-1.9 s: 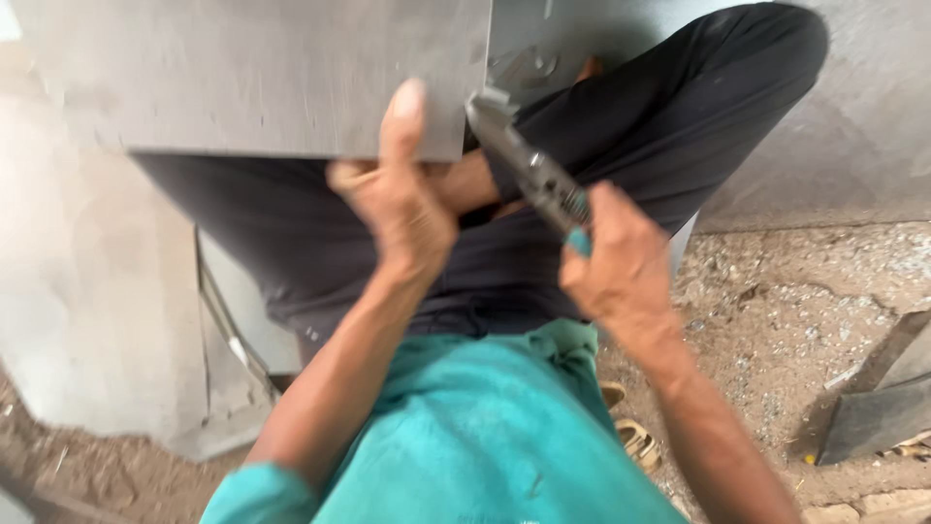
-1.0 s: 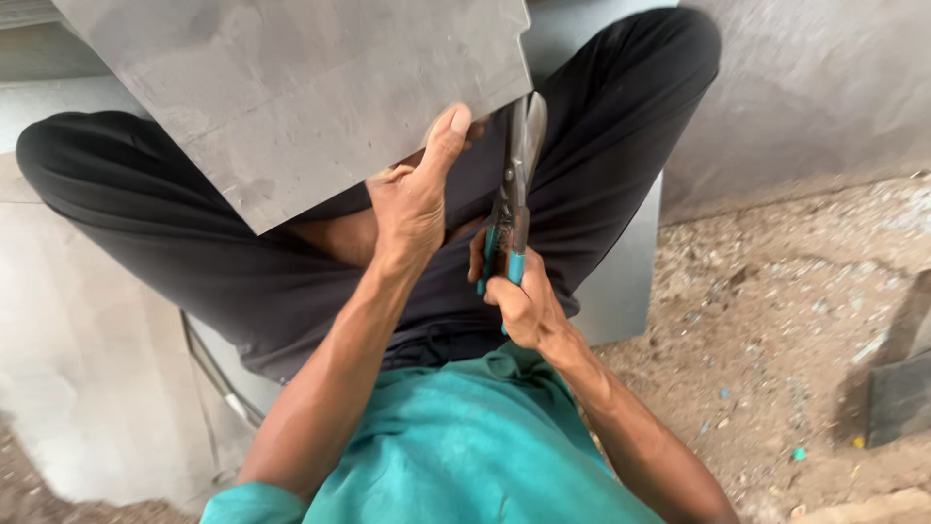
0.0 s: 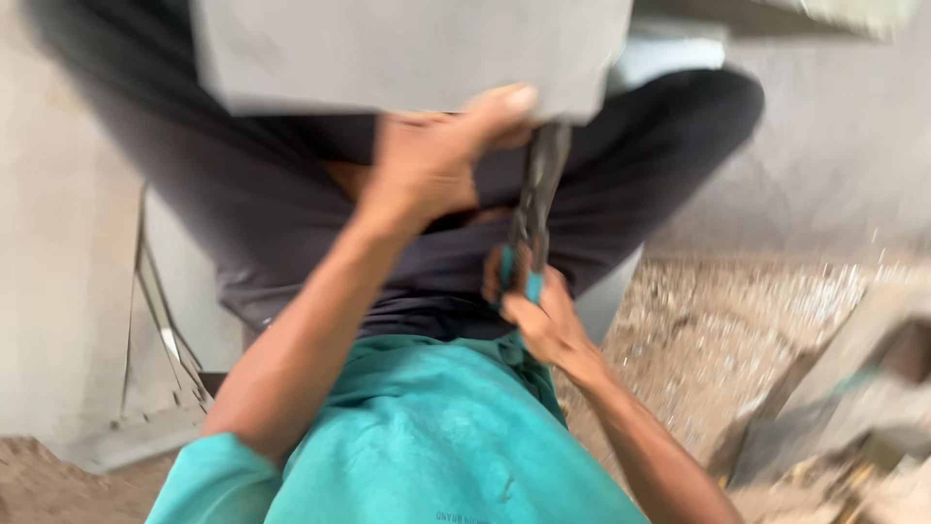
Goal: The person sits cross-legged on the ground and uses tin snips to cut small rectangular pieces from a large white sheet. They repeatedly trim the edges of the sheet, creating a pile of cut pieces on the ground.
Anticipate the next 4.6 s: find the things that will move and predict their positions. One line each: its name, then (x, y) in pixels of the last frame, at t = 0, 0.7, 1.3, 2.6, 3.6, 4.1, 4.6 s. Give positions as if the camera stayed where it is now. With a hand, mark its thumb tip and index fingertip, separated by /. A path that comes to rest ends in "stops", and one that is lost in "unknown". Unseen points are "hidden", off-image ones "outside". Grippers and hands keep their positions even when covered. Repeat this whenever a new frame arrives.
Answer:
tin snips with teal handles: (532, 218) (409, 179) (584, 245) (532, 253) (466, 153) (557, 220) (534, 227)
grey metal sheet: (415, 47) outside (382, 15) outside outside outside (534, 56)
left hand: (502, 95)/(499, 86) (290, 149)/(221, 67) (311, 82)/(312, 88) (580, 146)/(566, 113) (330, 144)/(281, 145) outside/(290, 44) (427, 161)/(432, 142)
right hand: (507, 297)/(489, 270) (458, 260)/(428, 225) (594, 320)/(575, 277) (531, 303)/(528, 301) (535, 204)/(533, 203) (575, 283)/(572, 277) (554, 310)/(533, 278)

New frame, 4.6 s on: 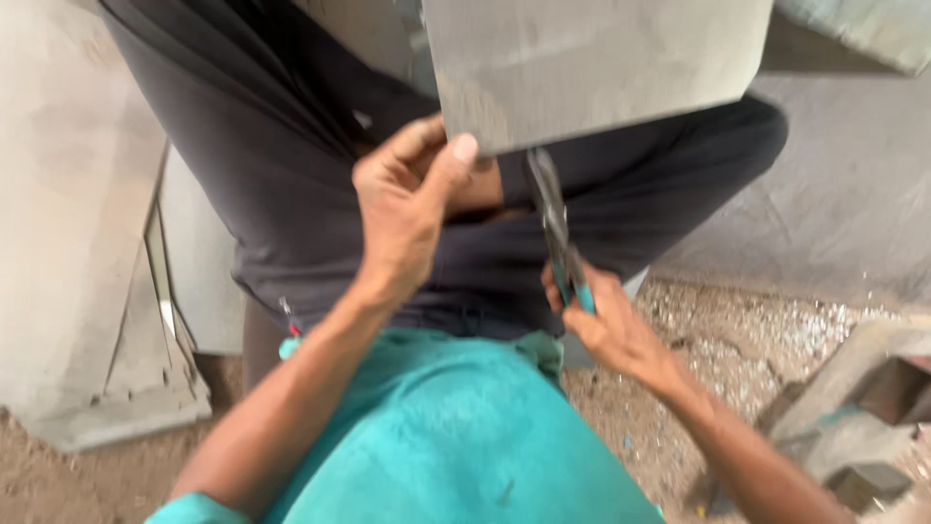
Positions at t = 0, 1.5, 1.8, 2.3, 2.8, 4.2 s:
tin snips with teal handles: (557, 233) (593, 224) (589, 237) (525, 203) (533, 190) (602, 220)
grey metal sheet: (589, 61) (500, 56) (489, 58) (467, 22) outside outside
left hand: (472, 152)/(476, 136) (590, 132)/(589, 123) (609, 118)/(609, 115) (453, 146)/(419, 72) (451, 151)/(432, 69) (647, 136)/(650, 137)
right hand: (572, 316)/(551, 283) (565, 305)/(554, 285) (556, 308)/(541, 288) (549, 295)/(512, 233) (565, 260)/(556, 252) (557, 277)/(548, 268)

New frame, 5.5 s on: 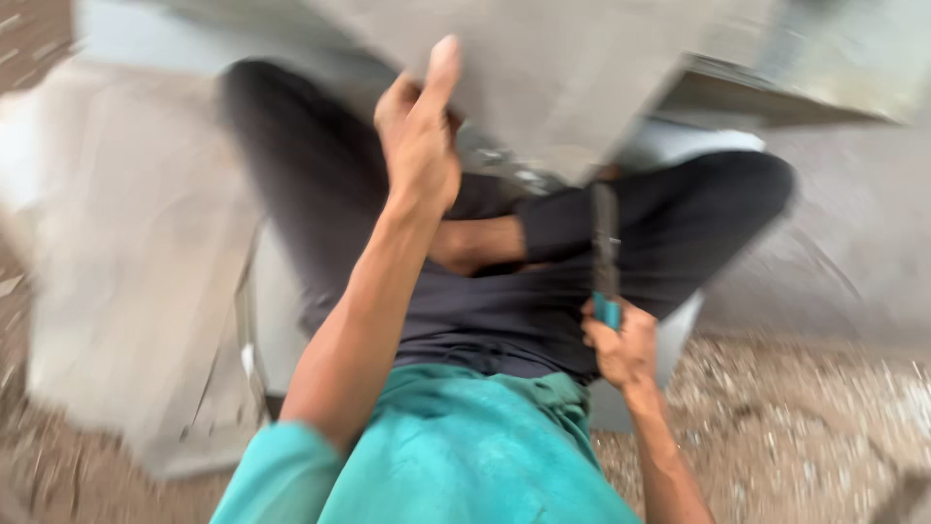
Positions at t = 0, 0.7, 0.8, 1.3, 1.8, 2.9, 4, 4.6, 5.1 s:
tin snips with teal handles: (605, 255) (607, 250) (609, 252) (578, 262) (559, 351) (594, 249) (505, 239) (564, 248) (563, 246)
grey metal sheet: (524, 65) (118, 301) (144, 284) stops
grey metal sheet: (735, 29) (735, 29) (735, 29) outside outside outside (510, 75) (422, 138) (398, 116)
left hand: (446, 52)/(450, 94) (161, 235)/(177, 234) (183, 200)/(216, 209) (353, 95)/(341, 77) (517, 300)/(522, 337) (373, 129)/(387, 137) (356, 95)/(379, 137) (530, 178)/(534, 168) (507, 165)/(515, 165)
right hand: (592, 321)/(589, 314) (598, 305)/(590, 296) (597, 304)/(590, 296) (562, 316)/(552, 298) (567, 373)/(554, 360) (553, 314)/(537, 299) (538, 304)/(530, 299) (543, 333)/(528, 279) (564, 302)/(573, 299)

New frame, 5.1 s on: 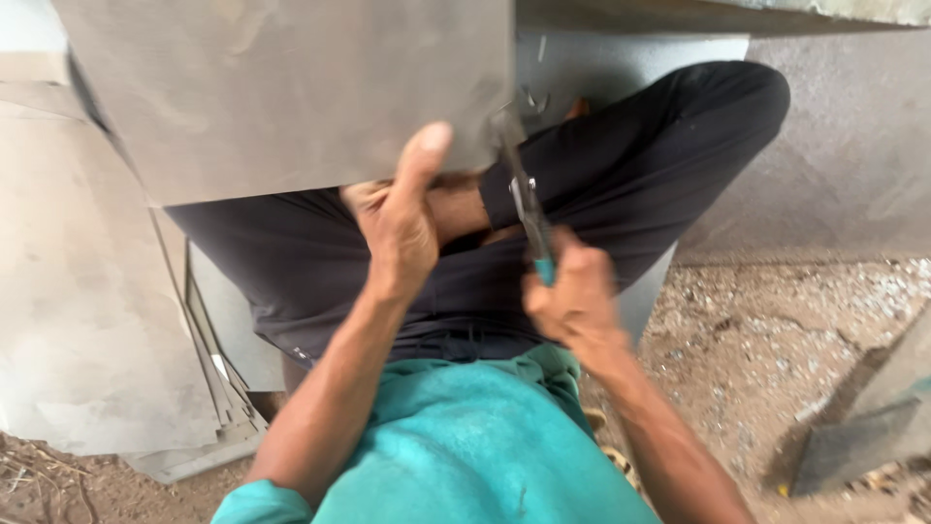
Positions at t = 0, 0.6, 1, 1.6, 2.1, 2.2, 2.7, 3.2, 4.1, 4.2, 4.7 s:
tin snips with teal handles: (527, 204) (563, 235) (574, 241) (563, 210) (518, 240) (468, 218) (425, 206) (610, 257) (472, 235) (472, 233) (541, 254)
grey metal sheet: (298, 87) (263, 63) (246, 38) (389, 77) (297, 61) (322, 42) (333, 16) (431, 56) (519, 60) (521, 64) outside
left hand: (445, 136)/(456, 130) (465, 137)/(447, 143) (368, 161)/(379, 140) (543, 151)/(544, 139) (245, 168)/(246, 162) (270, 197)/(234, 156) (292, 216)/(226, 145) (476, 193)/(453, 191) (375, 194)/(347, 176) (374, 198)/(332, 186) outside/(462, 34)
right hand: (533, 268)/(544, 260) (541, 306)/(530, 300) (535, 300)/(525, 289) (533, 301)/(522, 288) (543, 324)/(512, 278) (523, 310)/(483, 263) (483, 276)/(469, 256) (624, 336)/(603, 308) (510, 328)/(487, 287) (513, 320)/(494, 291) (558, 317)/(555, 311)

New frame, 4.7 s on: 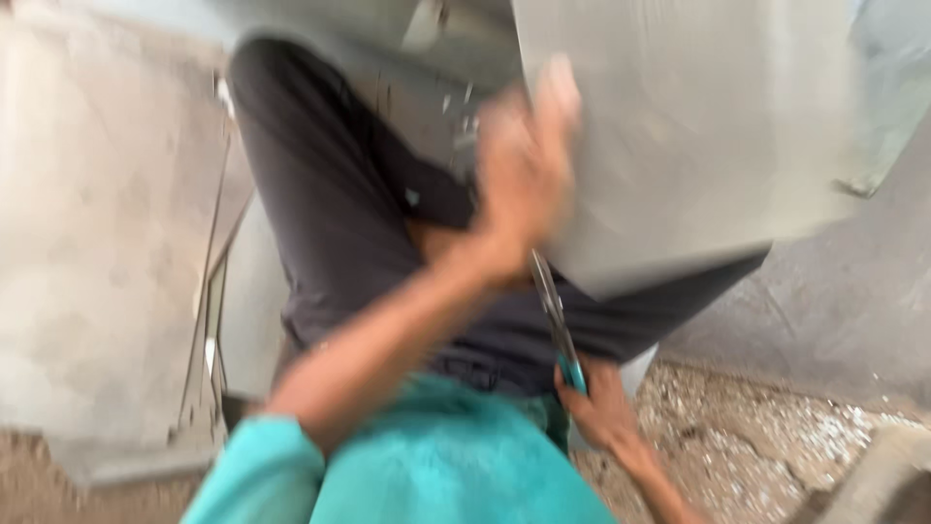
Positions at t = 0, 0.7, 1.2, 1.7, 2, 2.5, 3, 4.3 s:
tin snips with teal handles: (559, 323) (526, 277) (525, 236) (603, 297) (591, 333) (564, 286) (567, 277) (559, 326)
grey metal sheet: (691, 124) (602, 92) (567, 96) (609, 92) (599, 150) (598, 171) (590, 178) (490, 157)
left hand: (576, 89)/(572, 128) (415, 185)/(407, 163) (411, 207)/(375, 209) (386, 24)/(401, 66) (585, 193)/(591, 210) (497, 224)/(498, 203) (491, 122)/(478, 170) (479, 168)/(464, 166)
right hand: (564, 385)/(561, 379) (565, 344)/(543, 313) (584, 280)/(569, 275) (615, 361)/(609, 362) (593, 396)/(585, 396) (584, 358)/(568, 332) (602, 342)/(597, 340) (570, 392)/(550, 361)

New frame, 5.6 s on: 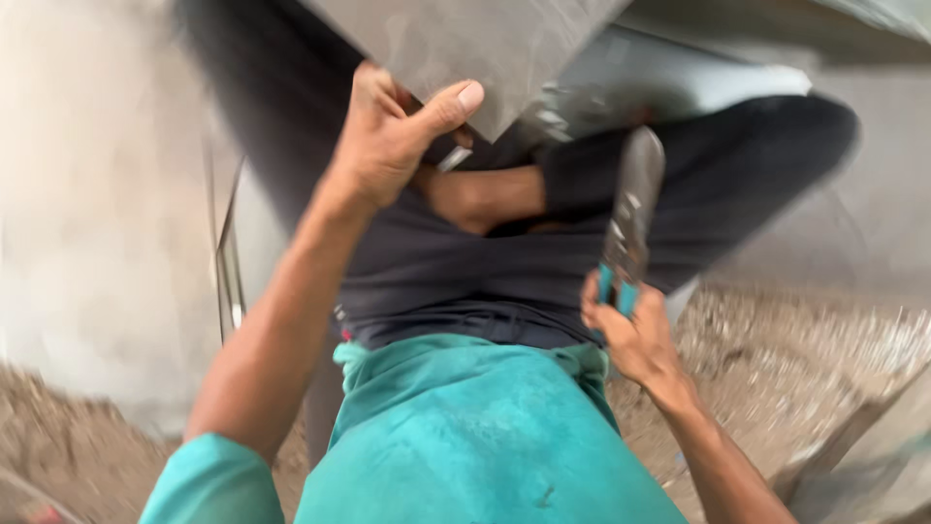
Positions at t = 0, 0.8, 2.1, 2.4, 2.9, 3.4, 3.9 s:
tin snips with teal handles: (630, 230) (621, 210) (588, 195) (587, 198) (603, 204) stops
grey metal sheet: (473, 44) (506, 33) outside (46, 241) (74, 208) stops
left hand: (492, 106)/(490, 103) (668, 132)/(655, 118) (32, 206)/(33, 225) (114, 167)/(138, 157) (386, 89)/(393, 32) (415, 138)/(438, 111) (461, 109)/(448, 95)
right hand: (594, 310)/(584, 295) (576, 279)/(571, 261) (576, 268)/(564, 258) stops

